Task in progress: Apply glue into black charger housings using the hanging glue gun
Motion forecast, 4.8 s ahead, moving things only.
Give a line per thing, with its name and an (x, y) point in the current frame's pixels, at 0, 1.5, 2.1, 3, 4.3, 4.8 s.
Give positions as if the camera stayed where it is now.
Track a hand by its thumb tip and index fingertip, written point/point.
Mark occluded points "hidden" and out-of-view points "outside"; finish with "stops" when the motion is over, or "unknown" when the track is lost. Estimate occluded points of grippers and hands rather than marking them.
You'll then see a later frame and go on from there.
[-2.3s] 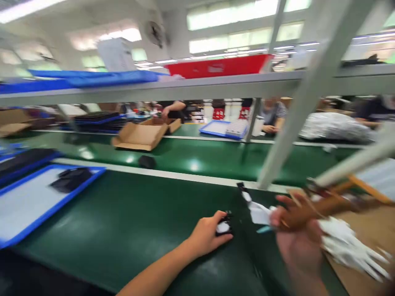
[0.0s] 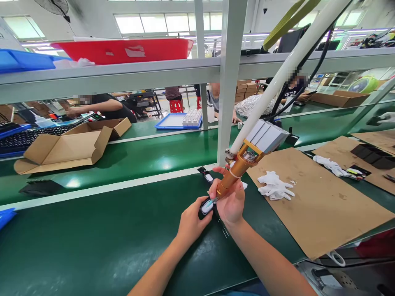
orange hanging glue gun: (238, 169) (253, 163) (256, 161) (255, 147) (250, 148) (249, 150)
black charger housing: (206, 207) (196, 207) (198, 212) (201, 225) (193, 212) (193, 217)
left hand: (209, 212)/(209, 200) (202, 207)/(204, 201) (206, 210)/(197, 191) (213, 233)/(207, 205) (199, 213)/(202, 200) (196, 223)/(199, 197)
right hand: (239, 180)/(226, 171) (246, 176)/(242, 169) (241, 172)/(243, 164) (236, 167)/(248, 153) (241, 166)/(245, 159) (234, 168)/(241, 161)

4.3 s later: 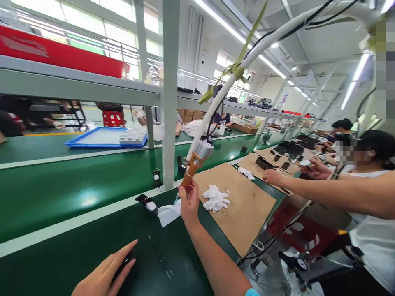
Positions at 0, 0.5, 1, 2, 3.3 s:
orange hanging glue gun: (192, 169) (192, 171) (196, 165) (204, 156) (204, 156)
black charger housing: (122, 265) (123, 273) (109, 266) (115, 265) (115, 265)
black charger housing: (181, 165) (181, 165) (181, 165) (138, 171) hidden
left hand: (133, 262)/(140, 240) (127, 280)/(134, 238) (115, 274)/(115, 237) (115, 283)/(121, 241) (118, 277)/(125, 243)
right hand: (185, 187)/(189, 179) (178, 190)/(185, 181) (182, 187)/(194, 173) (135, 172)/(140, 166) (67, 201)/(77, 191)

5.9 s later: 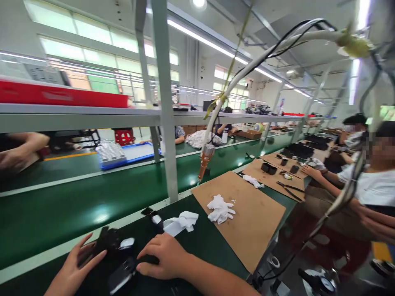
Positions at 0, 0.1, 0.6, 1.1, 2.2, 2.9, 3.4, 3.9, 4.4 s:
black charger housing: (122, 275) (127, 271) (125, 278) (133, 287) (123, 289) (124, 287) (122, 290) (129, 295) (126, 293)
left hand: (109, 238)/(100, 232) (100, 250)/(89, 243) (127, 292)/(130, 267) (139, 293)/(133, 262) (127, 295)/(119, 269) outside/(120, 278) outside/(122, 273) outside/(139, 263) outside/(138, 260)
right hand: (139, 271)/(141, 259) (141, 270)/(140, 261) (139, 279)/(131, 255) (139, 265)/(142, 263) (148, 256)/(147, 263) (143, 268)/(144, 264) (148, 273)/(145, 271) (152, 268)/(147, 269) (138, 282)/(124, 287)

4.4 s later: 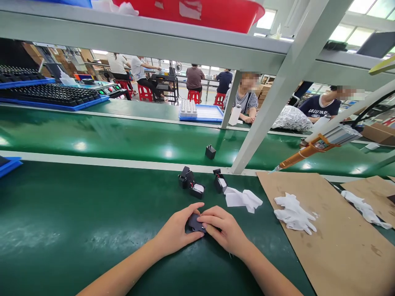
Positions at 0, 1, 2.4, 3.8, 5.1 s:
black charger housing: (196, 224) (199, 227) (206, 225) stops
black charger housing: (210, 152) (194, 164) (212, 179) stops
left hand: (200, 233)/(205, 206) (200, 241)/(208, 214) (208, 228)/(211, 218) (206, 228)/(209, 223) (202, 228)/(204, 220)
right hand: (207, 224)/(197, 220) (194, 163)/(194, 160) (206, 234)/(204, 223) (202, 236)/(202, 225) (203, 237)/(200, 222)

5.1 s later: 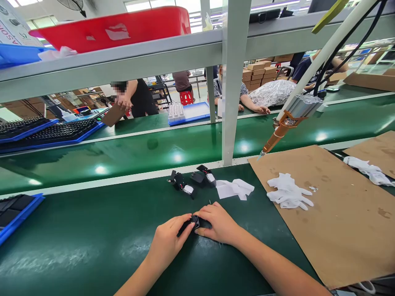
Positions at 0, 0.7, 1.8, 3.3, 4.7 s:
black charger housing: (194, 223) (194, 222) (193, 223) (176, 213) (144, 200)
left hand: (191, 225)/(193, 217) (194, 224)/(196, 218) (185, 226)/(195, 218) (173, 208)/(174, 205) (170, 209)/(165, 200)
right hand: (195, 232)/(193, 219) (194, 232)/(192, 218) (190, 223)/(190, 222) (207, 199)/(203, 199) (184, 200)/(187, 192)

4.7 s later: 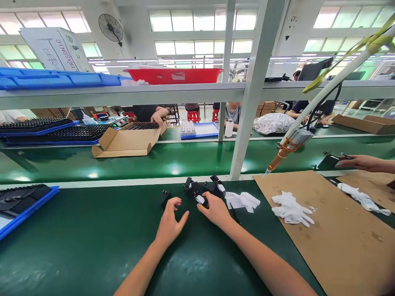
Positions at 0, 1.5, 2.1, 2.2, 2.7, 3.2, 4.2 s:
orange hanging glue gun: (284, 152) (243, 175) (235, 172) (235, 172) (234, 173) (232, 177) (243, 164)
black charger housing: (201, 199) (200, 221) (190, 214) (191, 215) (193, 215) (198, 222) (194, 214)
left hand: (185, 211)/(181, 202) (204, 226)/(201, 219) (194, 217)/(190, 205) (195, 218)/(191, 206) (196, 218)/(192, 208) (203, 226)/(196, 213) (201, 214)/(202, 204)
right hand: (198, 205)/(199, 198) (235, 178)/(229, 172) (230, 178)/(223, 175) (231, 178)/(222, 178) (231, 180)/(224, 173) (226, 188)/(216, 181) (247, 166)/(234, 163)

